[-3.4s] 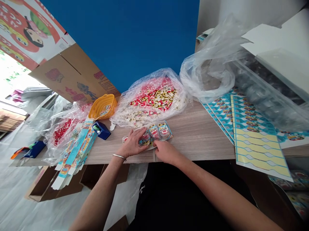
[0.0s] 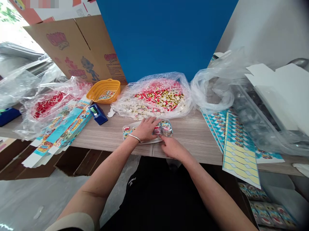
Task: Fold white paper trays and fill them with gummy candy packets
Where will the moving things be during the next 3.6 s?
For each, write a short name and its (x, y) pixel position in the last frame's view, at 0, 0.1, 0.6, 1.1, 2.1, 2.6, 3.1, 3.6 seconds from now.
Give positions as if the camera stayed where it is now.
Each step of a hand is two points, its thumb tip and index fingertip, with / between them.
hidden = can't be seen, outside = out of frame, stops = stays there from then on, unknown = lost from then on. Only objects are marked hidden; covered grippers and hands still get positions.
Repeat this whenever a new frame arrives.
right hand: (164, 145)/(158, 136) (164, 145)/(158, 138) (163, 142)/(160, 142) (169, 129)/(164, 123) (164, 133)/(164, 125) (164, 132)/(164, 126) (167, 132)/(166, 126) (168, 132)/(166, 125)

